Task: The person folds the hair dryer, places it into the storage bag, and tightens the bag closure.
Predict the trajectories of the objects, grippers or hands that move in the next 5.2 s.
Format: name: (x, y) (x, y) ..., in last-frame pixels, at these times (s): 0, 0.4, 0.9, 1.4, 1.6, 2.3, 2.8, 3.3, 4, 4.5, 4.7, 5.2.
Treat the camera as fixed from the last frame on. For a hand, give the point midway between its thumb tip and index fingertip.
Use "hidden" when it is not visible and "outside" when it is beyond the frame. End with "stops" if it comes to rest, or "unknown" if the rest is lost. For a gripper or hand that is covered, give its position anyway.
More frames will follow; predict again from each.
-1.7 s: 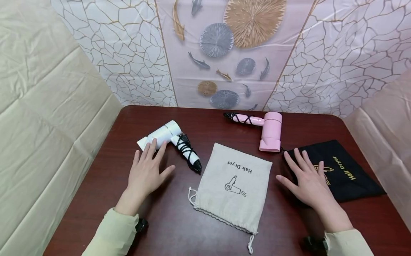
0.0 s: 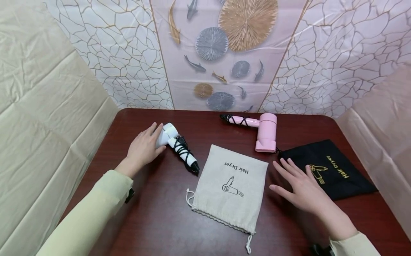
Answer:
white hair dryer: (168, 138) (168, 138) (169, 138) (166, 140) (166, 139) (165, 142) (164, 145) (164, 144) (169, 148) (171, 150) (172, 150) (174, 151)
left hand: (168, 135) (168, 134) (167, 135) (165, 137) (164, 138) (166, 141) (160, 143) (157, 147) (168, 154) (171, 155) (174, 156) (177, 157)

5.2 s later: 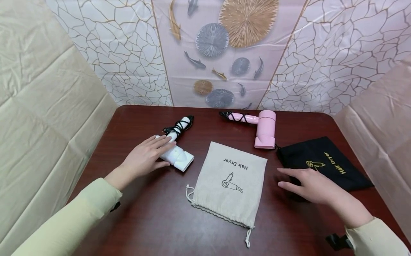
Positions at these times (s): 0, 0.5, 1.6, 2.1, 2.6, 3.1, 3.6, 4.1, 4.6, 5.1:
white hair dryer: (174, 147) (175, 147) (176, 146) (178, 147) (183, 144) (191, 144) (195, 148) (197, 151) (197, 145) (196, 144)
left hand: (177, 153) (179, 155) (185, 156) (187, 156) (192, 154) (200, 157) (204, 161) (204, 164) (203, 157) (203, 155)
right hand: (281, 176) (277, 175) (266, 170) (260, 165) (239, 147) (218, 128) (208, 128) (204, 128) stops

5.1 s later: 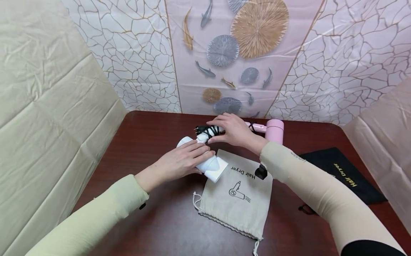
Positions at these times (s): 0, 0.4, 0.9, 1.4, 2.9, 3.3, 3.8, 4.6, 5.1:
white hair dryer: (204, 151) (205, 150) (206, 148) (203, 149) (202, 153) (203, 153) (203, 152) (185, 149) (180, 151)
left hand: (211, 163) (212, 161) (214, 159) (210, 160) (207, 163) (208, 161) (209, 158) (192, 153) (188, 155)
right hand: (212, 133) (214, 132) (215, 133) (217, 133) (217, 142) (215, 143) (215, 143) (219, 145) (227, 178)

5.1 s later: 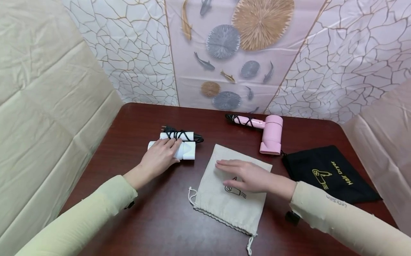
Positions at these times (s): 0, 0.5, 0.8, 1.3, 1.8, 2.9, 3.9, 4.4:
white hair dryer: (176, 146) (177, 146) (177, 145) (176, 146) (176, 146) (176, 150) (165, 146) (177, 159)
beige drawstring bag: (233, 189) (233, 189) (233, 189) (233, 189) (234, 186) (232, 175) (229, 157) (232, 155)
left hand: (184, 149) (186, 149) (186, 148) (185, 151) (174, 154) (173, 158) (161, 154) (171, 167)
right hand: (223, 174) (220, 208) (222, 215) (226, 213) (233, 210) (233, 173) (226, 142) (224, 140)

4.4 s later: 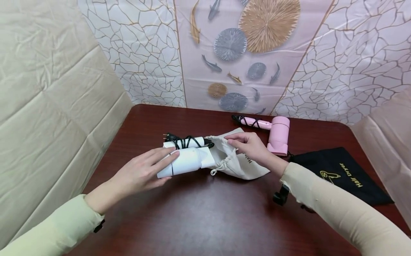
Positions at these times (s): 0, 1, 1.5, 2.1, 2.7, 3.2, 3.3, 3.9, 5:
white hair dryer: (185, 157) (199, 158) (204, 162) (208, 165) (206, 165) (205, 165) (204, 163) (205, 164) (204, 167)
beige drawstring bag: (238, 156) (239, 158) (240, 159) (240, 159) (235, 163) (233, 162) (232, 163) (231, 163) (224, 159)
left hand: (179, 165) (194, 166) (199, 169) (202, 172) (202, 170) (201, 171) (201, 169) (206, 170) (206, 171)
right hand: (230, 141) (227, 152) (226, 151) (221, 149) (218, 149) stops

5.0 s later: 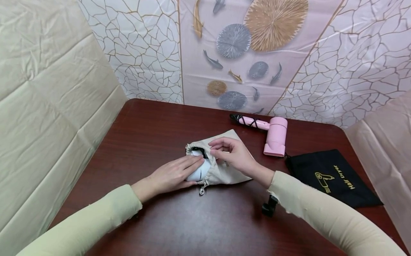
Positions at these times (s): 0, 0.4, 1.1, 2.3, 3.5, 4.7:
beige drawstring bag: (223, 159) (222, 159) (224, 157) (226, 154) (230, 154) (220, 153)
left hand: (204, 171) (201, 171) (199, 168) (201, 156) (203, 148) (188, 157)
right hand: (214, 148) (214, 150) (214, 155) (215, 153) (219, 158) (218, 168)

